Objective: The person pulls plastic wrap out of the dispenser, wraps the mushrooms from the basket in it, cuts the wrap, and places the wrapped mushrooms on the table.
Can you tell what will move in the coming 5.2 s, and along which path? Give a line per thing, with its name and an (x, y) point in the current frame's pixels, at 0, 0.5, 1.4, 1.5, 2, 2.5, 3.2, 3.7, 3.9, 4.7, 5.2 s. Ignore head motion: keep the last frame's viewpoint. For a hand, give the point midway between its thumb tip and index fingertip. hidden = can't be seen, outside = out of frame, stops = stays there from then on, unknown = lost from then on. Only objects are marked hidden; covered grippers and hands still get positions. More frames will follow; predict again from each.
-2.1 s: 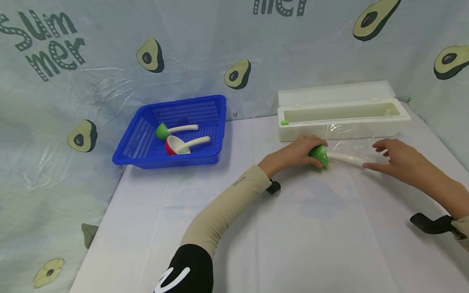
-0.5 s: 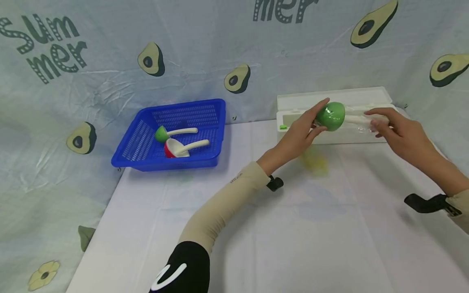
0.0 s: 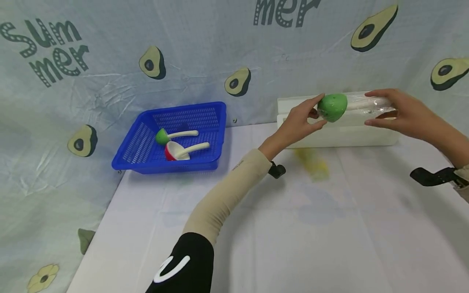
green-capped toy mushroom with white stem: (347, 106) (344, 89) (347, 67) (347, 70) (346, 99) (346, 122) (344, 149) (335, 165) stops
sheet of clear plastic wrap: (358, 107) (354, 94) (357, 67) (357, 70) (358, 99) (358, 121) (356, 145) (345, 153) stops
left hand: (323, 107) (330, 86) (331, 68) (331, 71) (322, 97) (319, 114) (316, 138) (315, 158) stops
right hand: (364, 105) (364, 94) (377, 66) (377, 70) (376, 88) (379, 115) (370, 146) (353, 167) stops

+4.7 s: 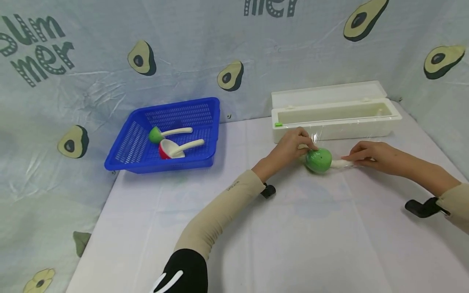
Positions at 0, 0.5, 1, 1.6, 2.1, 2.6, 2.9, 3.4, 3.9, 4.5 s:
sheet of clear plastic wrap: (339, 150) (337, 149) (335, 149) (334, 149) (330, 151) (329, 157) stops
left hand: (311, 151) (309, 153) (313, 158) (282, 124) (280, 121) stops
right hand: (347, 162) (348, 162) (348, 161) (348, 163) (348, 165) (315, 124) (282, 120) (273, 126) (276, 127) (277, 126)

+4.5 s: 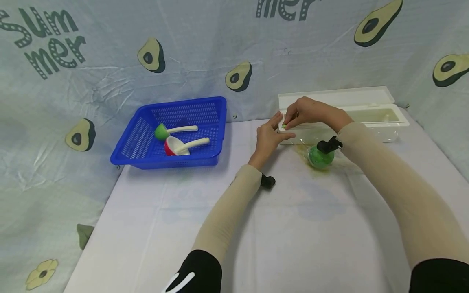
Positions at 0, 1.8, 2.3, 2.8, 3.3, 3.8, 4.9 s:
green-capped toy mushroom with white stem: (328, 159) (328, 159) (328, 159) (328, 159) (328, 159) (324, 155) (318, 156)
sheet of clear plastic wrap: (331, 155) (331, 155) (331, 155) (331, 155) (353, 152) (333, 144) (335, 151)
small green slide cutter: (285, 126) (403, 120) stops
left hand: (285, 123) (288, 122) (287, 124) (284, 127) (299, 136) (307, 135) (303, 156)
right hand: (284, 128) (404, 121) (403, 122) (403, 123) (368, 123) (318, 154) (310, 148)

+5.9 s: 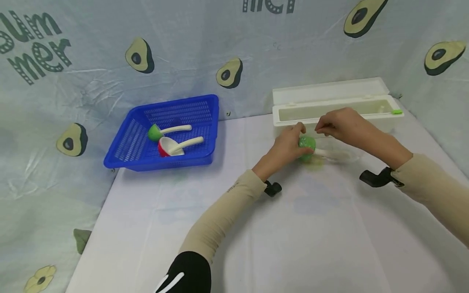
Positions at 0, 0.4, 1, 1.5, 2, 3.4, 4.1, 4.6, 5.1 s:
green-capped toy mushroom with white stem: (317, 151) (303, 149) (297, 151) (313, 149) (324, 151) (316, 142) (318, 141) (319, 139) (316, 148)
sheet of clear plastic wrap: (326, 148) (308, 149) (303, 151) (326, 152) (336, 156) (327, 141) (322, 139) (322, 141) (319, 149)
left hand: (305, 143) (303, 140) (295, 149) (307, 141) (316, 149) (307, 143) (314, 142) (311, 140) (312, 149)
right hand: (315, 133) (304, 146) (295, 146) (323, 144) (331, 147) (348, 124) (329, 135) (325, 138) (322, 160)

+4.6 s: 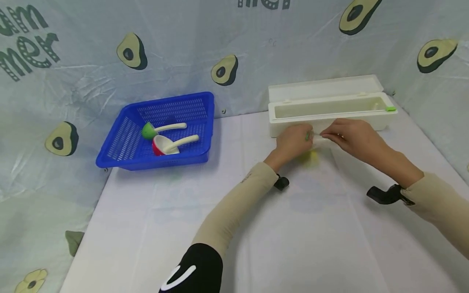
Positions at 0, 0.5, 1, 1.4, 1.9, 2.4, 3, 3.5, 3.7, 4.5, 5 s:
green-capped toy mushroom with white stem: (314, 138) (312, 147) (312, 147) (313, 151) (318, 148) (316, 152) (316, 151) (315, 148) (316, 151) (314, 152) (312, 150)
sheet of clear plastic wrap: (318, 140) (315, 148) (315, 149) (316, 153) (321, 149) (319, 153) (318, 152) (318, 150) (317, 153) stops
left hand: (306, 139) (308, 148) (311, 141) (310, 148) (312, 145) (311, 152) (309, 152) (309, 145) (308, 145) (306, 150) (306, 150)
right hand: (321, 137) (318, 159) (321, 155) (322, 155) (326, 148) (323, 155) (321, 153) (322, 152) (319, 157) stops

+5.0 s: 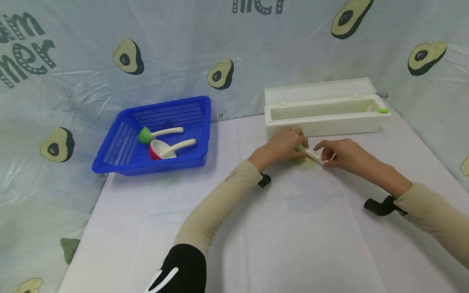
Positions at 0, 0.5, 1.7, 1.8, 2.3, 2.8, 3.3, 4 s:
green-capped toy mushroom with white stem: (308, 152) (302, 149) (297, 143) (294, 142) (279, 139) (260, 135) (248, 129) (240, 119)
sheet of clear plastic wrap: (311, 155) (306, 150) (302, 145) (298, 144) (283, 141) (265, 136) (252, 130) (241, 122)
left hand: (302, 152) (283, 142) (279, 142) (277, 141) (263, 138) (248, 134) (236, 123) (236, 111)
right hand: (316, 159) (316, 161) (318, 147) (315, 148) (300, 147) (284, 146) (269, 146) (245, 139)

